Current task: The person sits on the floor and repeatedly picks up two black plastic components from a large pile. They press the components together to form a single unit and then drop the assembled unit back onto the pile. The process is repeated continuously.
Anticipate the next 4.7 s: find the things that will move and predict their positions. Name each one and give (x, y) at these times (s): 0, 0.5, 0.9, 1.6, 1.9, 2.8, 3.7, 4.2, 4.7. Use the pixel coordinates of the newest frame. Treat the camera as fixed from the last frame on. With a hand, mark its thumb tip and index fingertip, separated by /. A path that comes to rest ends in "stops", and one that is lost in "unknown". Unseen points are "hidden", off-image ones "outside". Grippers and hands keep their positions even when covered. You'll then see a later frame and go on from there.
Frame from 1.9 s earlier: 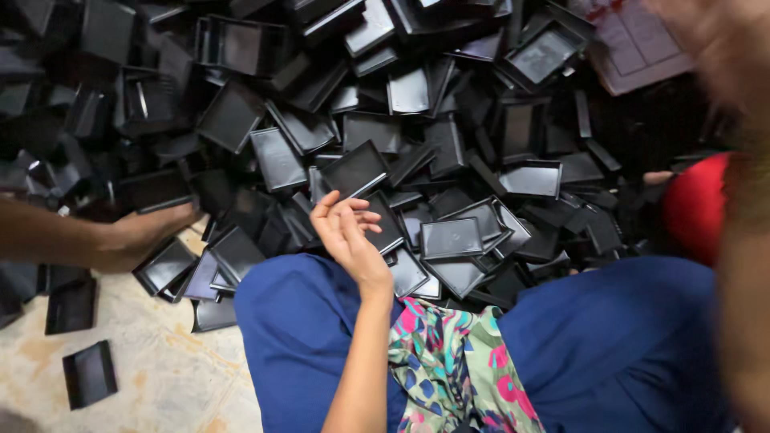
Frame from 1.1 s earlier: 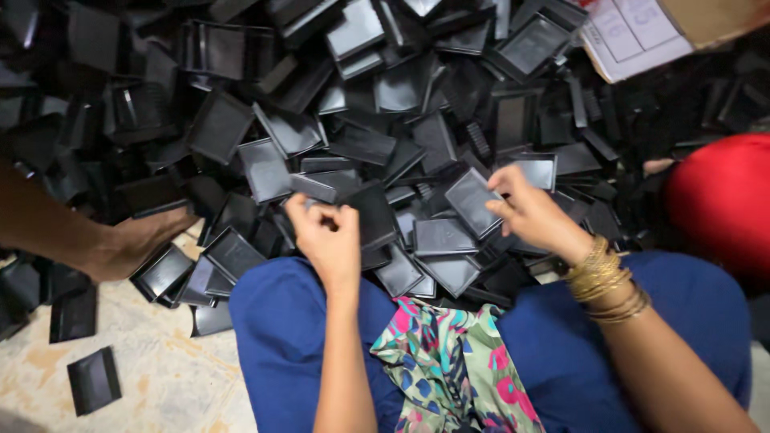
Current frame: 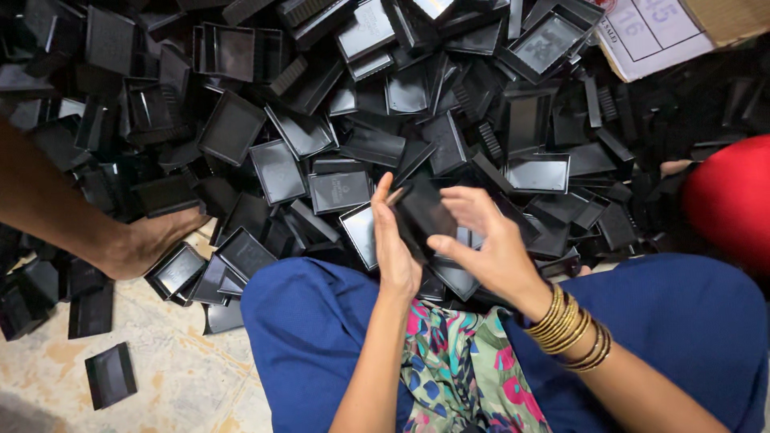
black plastic case half: (408, 229) (432, 223) (399, 269) hidden hidden hidden hidden hidden hidden
black plastic case half: (428, 210) (443, 219) (403, 264) hidden hidden hidden hidden hidden hidden
black plastic case half: hidden hidden outside outside (413, 6) (334, 216) (395, 231) (399, 224) (382, 255)
black plastic case half: hidden hidden hidden hidden hidden (374, 182) (397, 229) (400, 223) (382, 252)
left hand: (377, 205)/(391, 175) (393, 202)/(401, 172) (359, 215)/(376, 241) (286, 220)/(301, 211) (301, 218)/(310, 214) (302, 205)/(310, 181) (363, 211)/(388, 191) (342, 213)/(365, 194) (315, 227)/(353, 239)
right hand: (434, 241)/(447, 191) (439, 258)/(440, 195) (409, 290)/(405, 255) outside (415, 57)/(410, 27) (391, 182)/(385, 162) (396, 249)/(399, 191) (407, 248)/(412, 207) (408, 271)/(402, 242)

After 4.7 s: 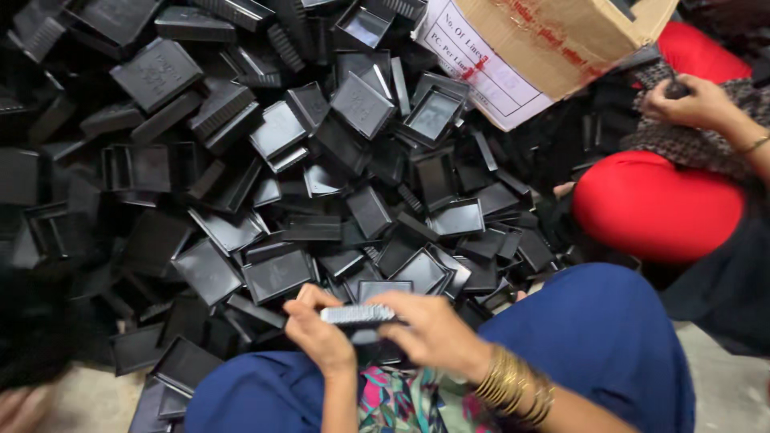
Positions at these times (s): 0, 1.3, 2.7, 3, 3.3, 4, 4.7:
black plastic case half: hidden (295, 293) (372, 280) (374, 283) (373, 282) (352, 314) hidden
black plastic case half: hidden hidden (384, 275) (387, 274) (382, 278) (355, 310) hidden
left hand: (287, 303)/(327, 307) (249, 295)/(267, 256) (351, 270)/(371, 248) (347, 270)/(365, 248) (350, 273)/(363, 250) (300, 297)/(330, 308) (289, 285)/(306, 275)
right hand: (389, 325)/(378, 297) (313, 232)/(305, 213) (381, 299)/(378, 238) (387, 291)/(386, 232) (382, 303)/(377, 245) (375, 335)/(363, 296) outside

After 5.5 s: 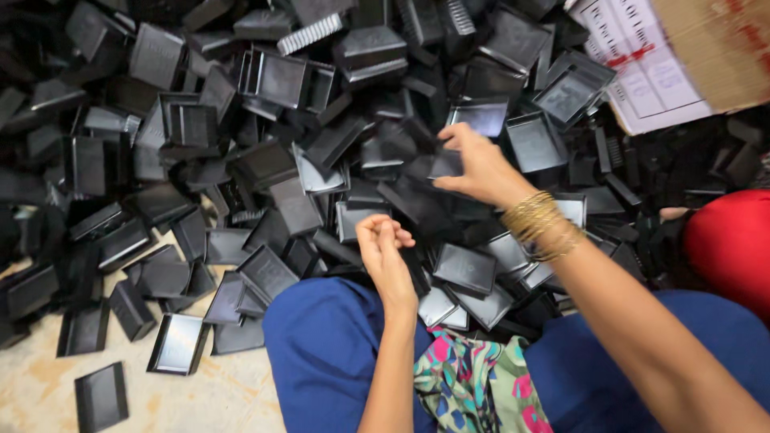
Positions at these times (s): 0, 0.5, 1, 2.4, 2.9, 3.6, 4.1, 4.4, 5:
black plastic case half: (443, 166) (437, 209) (372, 243) (448, 257) (460, 278) hidden hidden hidden hidden
black plastic case half: hidden hidden (420, 224) (459, 256) (464, 274) hidden hidden hidden hidden
black plastic case half: hidden hidden hidden (489, 222) (489, 222) (489, 222) (489, 222) (475, 191) (465, 194)
black plastic case half: hidden hidden hidden hidden hidden hidden (448, 269) (448, 269) (459, 255)
left hand: (384, 223)/(388, 220) (404, 222)/(393, 204) (353, 228)/(349, 211) (411, 235)/(424, 218) (427, 237)/(424, 246) (417, 313)/(396, 302) (416, 290)/(404, 275) (430, 314)/(413, 283) (472, 280)/(433, 229)
right hand: (432, 184)/(438, 137) (439, 198)/(438, 174) (411, 226)/(412, 209) (465, 283)/(472, 230) (477, 293)/(479, 265) (596, 223)/(583, 213) (513, 319)/(515, 310) (504, 243)/(497, 216) (471, 241)/(483, 226)

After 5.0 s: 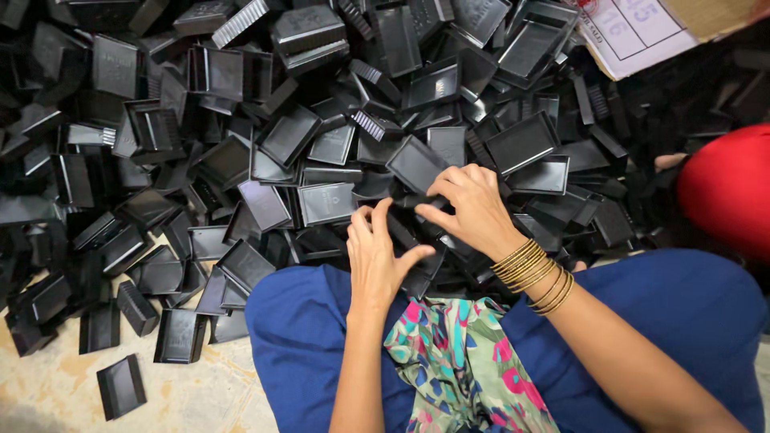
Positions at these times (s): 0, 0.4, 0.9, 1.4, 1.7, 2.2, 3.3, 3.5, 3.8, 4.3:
black plastic case half: (417, 165) (426, 187) (405, 208) (404, 237) (403, 245) (403, 234) hidden hidden hidden hidden
black plastic case half: (402, 229) (367, 236) (388, 226) (386, 235) (387, 249) (389, 239) hidden hidden hidden hidden
black plastic case half: hidden hidden hidden hidden hidden hidden hidden hidden (374, 38) (338, 163)
left hand: (428, 252)/(384, 205) (348, 224)/(317, 210) (343, 210)/(363, 182) (371, 211)/(370, 184) (354, 216)/(358, 187) (367, 216)/(378, 220) (338, 218)/(358, 212) (356, 211)/(372, 216) (340, 213)/(352, 218) (317, 216)/(306, 191)
right hand: (423, 213)/(435, 196) (446, 181)/(452, 173) (418, 233)/(409, 204) (401, 254)/(406, 221) (404, 269)/(402, 206) (406, 266)/(394, 209) unknown

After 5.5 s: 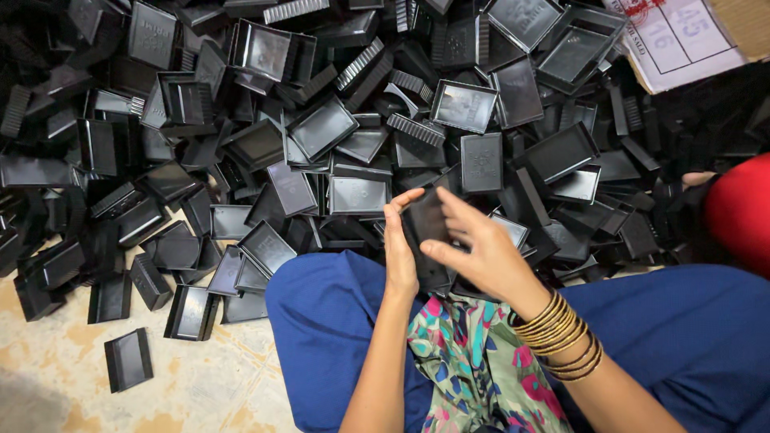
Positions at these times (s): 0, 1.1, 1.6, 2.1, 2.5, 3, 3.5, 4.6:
black plastic case half: (419, 231) (426, 255) hidden hidden hidden hidden hidden hidden
black plastic case half: (433, 224) (428, 248) hidden hidden hidden hidden hidden hidden
black plastic case half: (416, 140) (416, 140) (416, 140) (416, 140) (400, 114) (448, 182) (492, 181) (448, 223)
black plastic case half: (365, 70) (365, 70) (365, 70) (365, 70) (365, 70) (365, 70) (380, 66) (438, 229)
left hand: (384, 208)/(418, 193) (375, 206)/(392, 232) (370, 205)/(395, 202) (411, 202)/(422, 210) (406, 206)/(415, 215) (434, 161)/(439, 142) (371, 91)/(374, 45) (420, 209)/(425, 173)
right hand: (427, 249)/(442, 188) (431, 271)/(428, 235) (596, 95)/(619, 62) unknown

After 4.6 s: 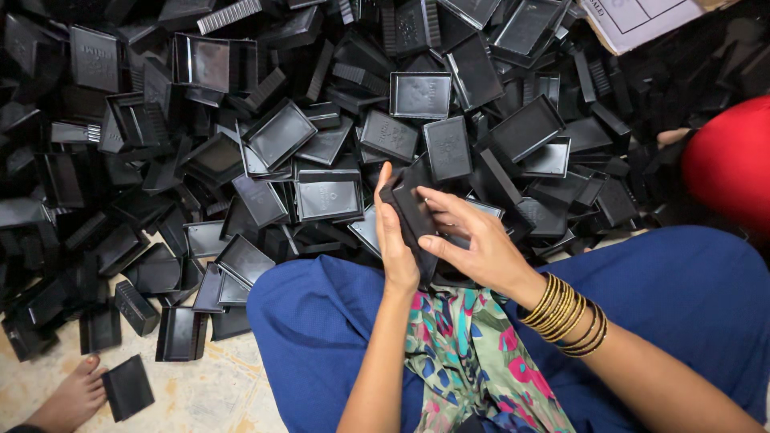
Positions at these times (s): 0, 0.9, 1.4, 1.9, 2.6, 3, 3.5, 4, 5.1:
black plastic case half: hidden hidden hidden hidden (384, 183) (407, 223) (394, 219) (389, 198) (405, 228)
black plastic case half: hidden hidden hidden hidden (390, 172) (441, 172) (404, 218) (420, 192) (412, 222)
left hand: (382, 205)/(388, 165) (388, 195)/(384, 216) (328, 193)/(333, 191) (334, 188)/(340, 189) (340, 188)/(345, 151) (343, 201)/(385, 167) (330, 208)/(373, 174) (386, 196)/(397, 170) (363, 200)/(375, 208)
right hand: (424, 245)/(423, 191) (436, 234)/(433, 212) unknown

